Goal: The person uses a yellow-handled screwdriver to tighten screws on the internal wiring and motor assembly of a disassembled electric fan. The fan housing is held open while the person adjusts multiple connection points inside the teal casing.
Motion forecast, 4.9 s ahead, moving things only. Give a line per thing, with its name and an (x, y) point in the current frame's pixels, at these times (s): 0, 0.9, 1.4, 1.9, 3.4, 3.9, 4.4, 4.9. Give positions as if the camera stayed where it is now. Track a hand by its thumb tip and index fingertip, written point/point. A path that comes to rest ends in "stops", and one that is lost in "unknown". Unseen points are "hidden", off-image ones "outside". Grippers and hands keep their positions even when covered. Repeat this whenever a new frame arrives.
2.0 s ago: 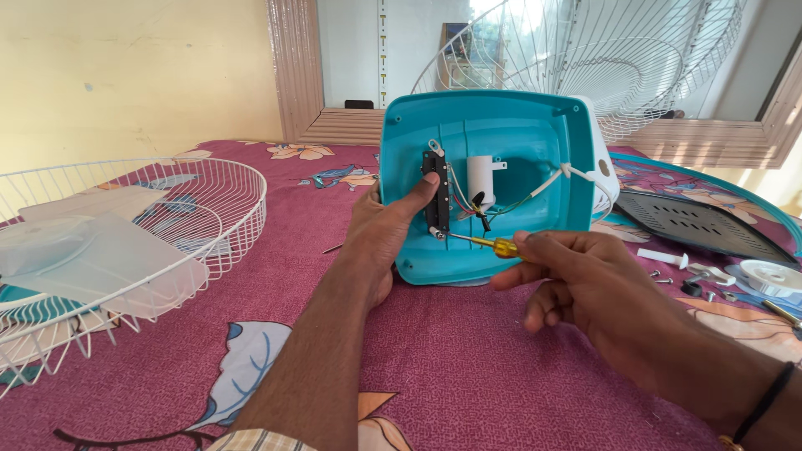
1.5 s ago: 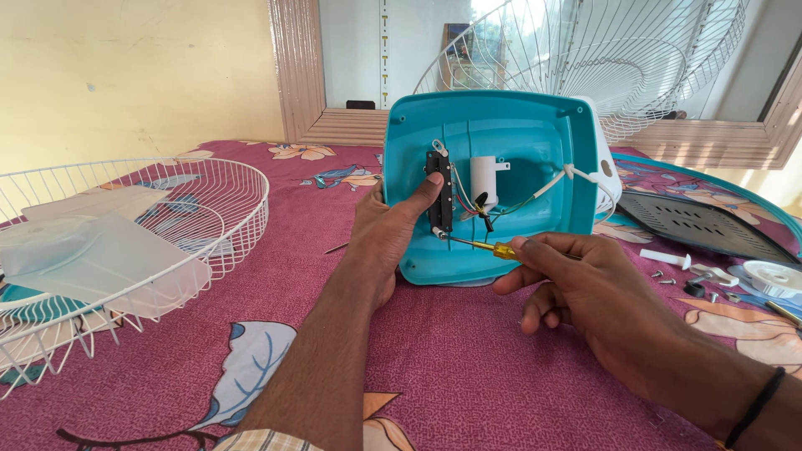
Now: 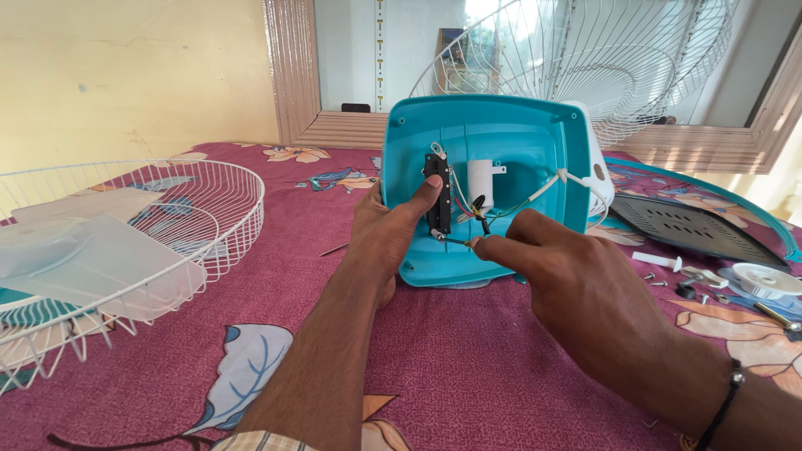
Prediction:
yellow-handled screwdriver: (474, 244) (502, 256) (494, 259) (496, 260) (476, 246) (515, 248) (503, 252) (501, 261)
right hand: (525, 270)/(476, 242) (512, 243)/(507, 275) (501, 247)/(496, 273) (501, 245)/(500, 279) (495, 268)/(488, 249) (537, 239)/(527, 262) (523, 238)/(507, 262) (525, 254)/(511, 267)

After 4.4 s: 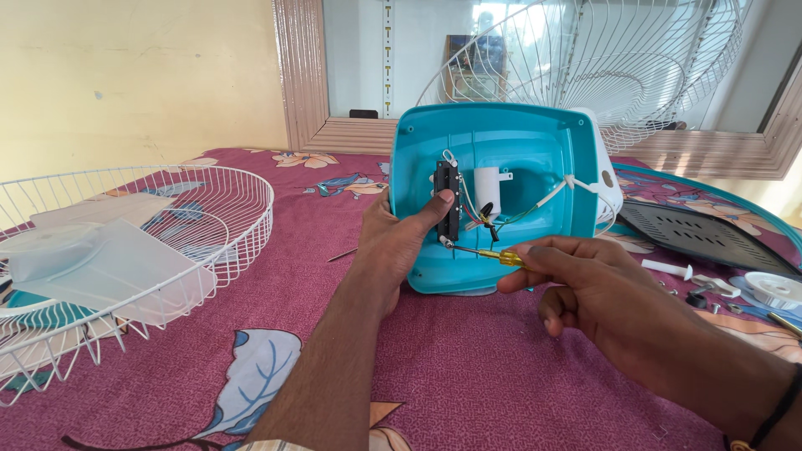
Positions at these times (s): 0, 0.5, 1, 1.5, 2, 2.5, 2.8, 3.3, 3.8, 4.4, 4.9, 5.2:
yellow-handled screwdriver: (509, 258) (507, 267) (499, 257) (486, 257) (477, 251) (514, 257) (497, 271) (497, 270) (498, 268) (494, 262) (474, 253) (532, 249)
right hand: (530, 244)/(513, 268) (531, 261)/(517, 273) (503, 252)/(496, 260) (513, 274)/(483, 257) (533, 289)/(483, 259) (528, 261)/(520, 269) (513, 260)/(503, 284) (509, 264)/(500, 284) (506, 266)/(498, 271) (488, 262)/(488, 272) (503, 280)/(485, 255) (529, 260)/(519, 246)

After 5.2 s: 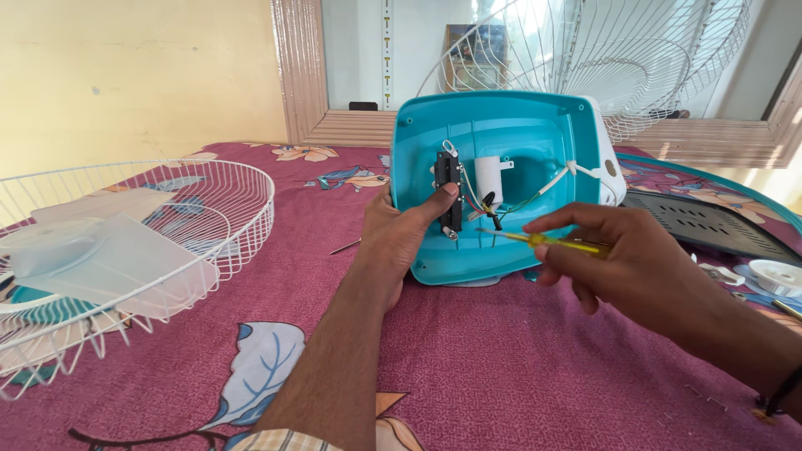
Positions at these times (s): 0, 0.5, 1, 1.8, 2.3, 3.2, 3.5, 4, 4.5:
yellow-handled screwdriver: (536, 239) (526, 239) (515, 243) (503, 250) (485, 249) (527, 234) (518, 246) (509, 250) (507, 248)
right hand: (534, 250)/(523, 237) (532, 249)/(540, 246) (526, 242)/(529, 247) (507, 256)/(502, 251) (490, 275)/(486, 252) (540, 237)/(526, 233) (529, 256)/(522, 246) (514, 257)/(508, 253) (505, 251)/(505, 252)

